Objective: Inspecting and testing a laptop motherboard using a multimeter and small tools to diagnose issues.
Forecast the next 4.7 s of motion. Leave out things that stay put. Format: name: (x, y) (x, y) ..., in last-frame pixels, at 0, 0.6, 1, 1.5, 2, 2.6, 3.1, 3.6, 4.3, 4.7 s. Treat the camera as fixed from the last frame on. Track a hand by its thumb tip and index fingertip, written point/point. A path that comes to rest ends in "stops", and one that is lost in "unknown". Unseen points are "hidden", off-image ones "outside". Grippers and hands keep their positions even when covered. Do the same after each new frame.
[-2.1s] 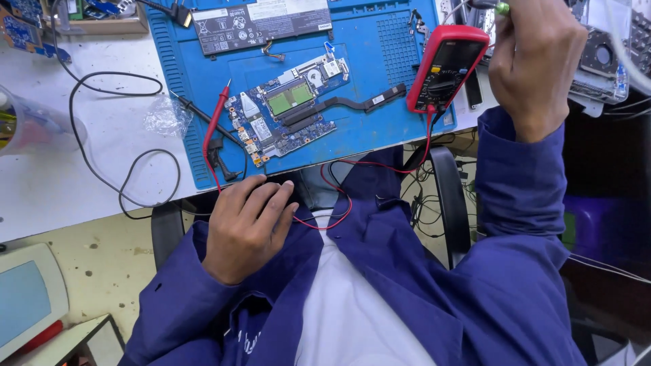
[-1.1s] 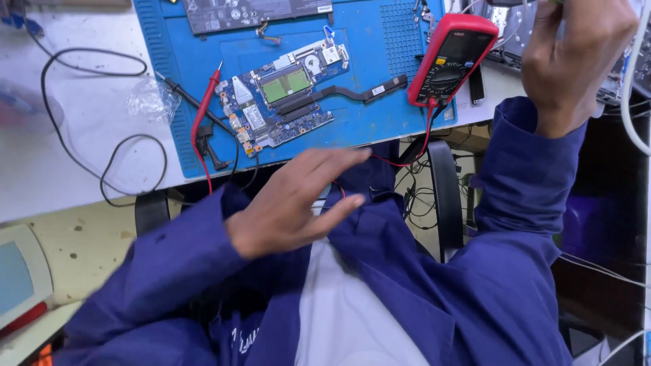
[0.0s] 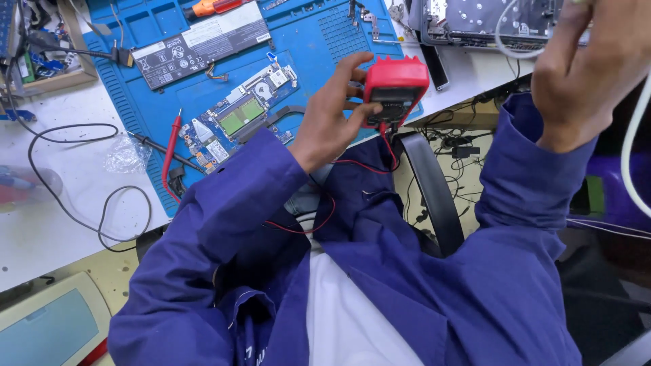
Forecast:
red digital multimeter: (395, 91) (391, 63) (394, 63) (394, 66) (392, 71) (390, 74) (396, 61) stops
green precision screwdriver: (479, 38) (503, 82) (481, 60) (439, 70) (431, 67) (429, 68) (429, 130) (309, 157) (311, 141) (292, 152)
left hand: (374, 106)/(372, 59) (378, 66)/(367, 22) (375, 89)/(360, 33) (380, 76)/(371, 34) (380, 72)/(371, 36) (379, 78)/(371, 43) (309, 185)/(282, 122) (234, 194)/(211, 174) (191, 181)/(184, 163) (218, 166)/(209, 147)
right hand: outside (499, 68)/(479, 52) (494, 77)/(477, 51) (421, 56)/(432, 39) (412, 63)/(423, 40) (411, 67)/(423, 42) (417, 118)/(412, 116) (312, 158)/(296, 149) (315, 149)/(315, 140) (288, 157)/(275, 151)

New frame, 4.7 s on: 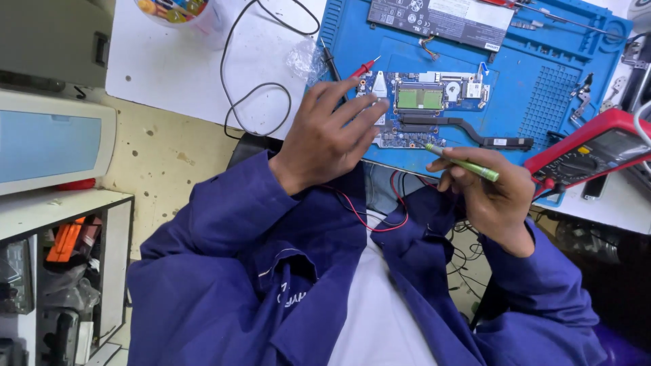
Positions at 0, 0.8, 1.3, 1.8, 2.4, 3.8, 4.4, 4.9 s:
green precision screwdriver: (461, 164) (408, 46) (406, 49) (399, 41) (395, 48) hidden (393, 55) (402, 55)
left hand: (379, 126)/(386, 105) (361, 82)/(382, 54) (361, 81)/(381, 47) (361, 72)/(377, 37) (362, 84)/(374, 44) (388, 62)/(396, 52) (378, 85)/(382, 52) (379, 86)/(373, 57)
right hand: (453, 165)/(444, 151) (399, 55)/(398, 51) (388, 54)/(401, 54) (386, 44)/(387, 47) (388, 56)/(391, 49) (398, 38)/(384, 43) (410, 60)/(389, 39) (394, 48)/(391, 42)

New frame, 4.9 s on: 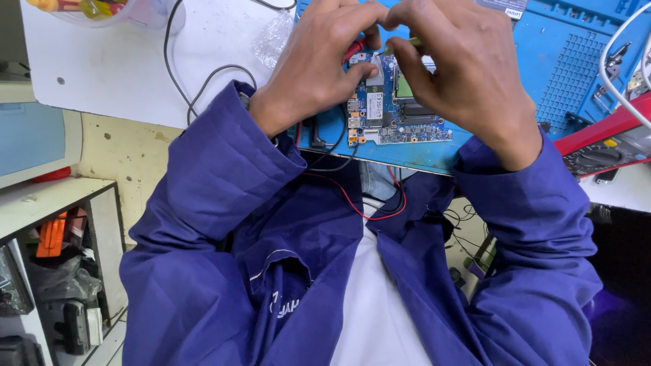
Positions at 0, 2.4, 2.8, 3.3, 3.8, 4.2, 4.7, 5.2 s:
green precision screwdriver: (409, 44) (420, 209) (416, 204) (417, 199) (435, 194) (451, 178) (471, 159) (467, 155)
M.2 SSD with silver cover: (374, 97) (374, 97) (375, 109) (371, 109) (397, 103) (451, 155) (442, 155) (444, 153)
left hand: (380, 78)/(373, 45) (448, 88)/(495, 67) (371, 91)/(385, 94) (366, 85)/(371, 93) (374, 80)/(401, 89) (431, 157)/(450, 145) (435, 158)/(447, 131) (436, 151)/(445, 134)
right hand: (400, 34)/(396, 27) (426, 208)/(416, 204) (424, 200)/(414, 197) (426, 194)/(416, 191) (439, 191)/(435, 184) (491, 164)/(468, 151) (454, 157)/(456, 166) (453, 156)/(453, 167)

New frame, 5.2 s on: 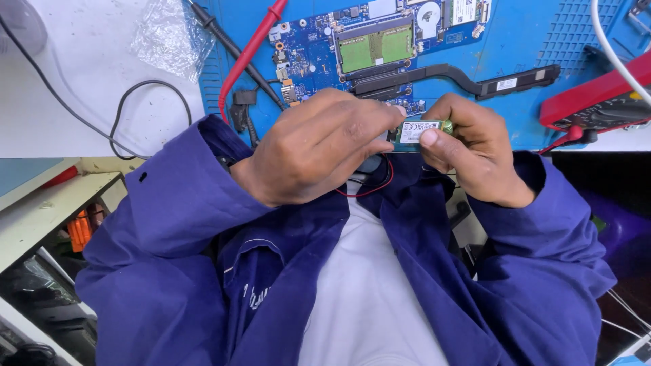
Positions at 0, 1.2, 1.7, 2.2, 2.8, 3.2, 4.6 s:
green precision screwdriver: (445, 127) (444, 136) hidden hidden hidden (449, 151) (428, 173)
M.2 SSD with silver cover: (413, 132) (396, 135) (384, 135) (377, 134) (377, 137) (373, 139) hidden
left hand: (393, 141)/(398, 122) (390, 143)/(391, 110) (390, 139)/(386, 111) (383, 136)/(388, 112) (382, 134)/(379, 117) (385, 139)/(383, 118) unknown
right hand: (426, 131)/(430, 143) (413, 142)/(416, 140) (398, 147)/(412, 129) (396, 145)/(406, 130) (394, 159)/(418, 128) (396, 144)/(399, 135) (417, 176)/(394, 167)

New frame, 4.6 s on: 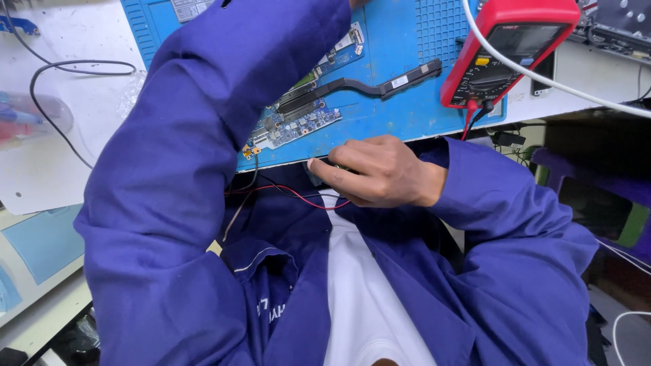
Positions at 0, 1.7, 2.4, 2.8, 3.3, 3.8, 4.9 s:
green precision screwdriver: (338, 168) (329, 174) (363, 130) (378, 116) (393, 101) (362, 64) (372, 60)
blue laptop motherboard with heat pipe: (305, 102) (305, 102) (305, 102) (305, 102) (305, 102) (300, 79) (299, 83)
black charger cable with taped plug: (191, 144) (191, 144) (191, 144) (185, 132) (167, 162) (119, 155) (119, 155)
right hand: (327, 172)/(309, 168) (331, 166)/(321, 162) (352, 139)/(376, 128) (361, 113)/(381, 102) (377, 107)/(388, 93) (346, 91)/(353, 85) (359, 85)/(350, 68)

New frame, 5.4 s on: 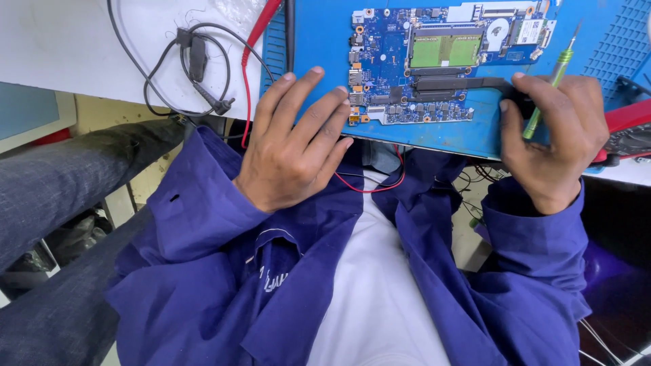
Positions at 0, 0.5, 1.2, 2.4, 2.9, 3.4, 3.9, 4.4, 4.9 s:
green precision screwdriver: (552, 81) (526, 160) (478, 130) (409, 103) (406, 102) (404, 99) (405, 102) (548, 94) (516, 77)
left hand: (352, 132)/(346, 107) (339, 118)/(336, 95) (369, 110)/(377, 91) (355, 96)/(365, 87) (358, 98)/(364, 85) (355, 96)/(363, 85) (355, 96)/(361, 85) (357, 103)/(367, 85) (361, 105)/(367, 85)
right hand: (509, 95)/(518, 80) (512, 159)/(508, 135) (457, 125)/(480, 121) (408, 110)/(431, 115) (400, 114)/(423, 100) (419, 100)/(416, 96) (391, 117)/(410, 93) (524, 85)/(567, 88) (513, 80)/(525, 68)

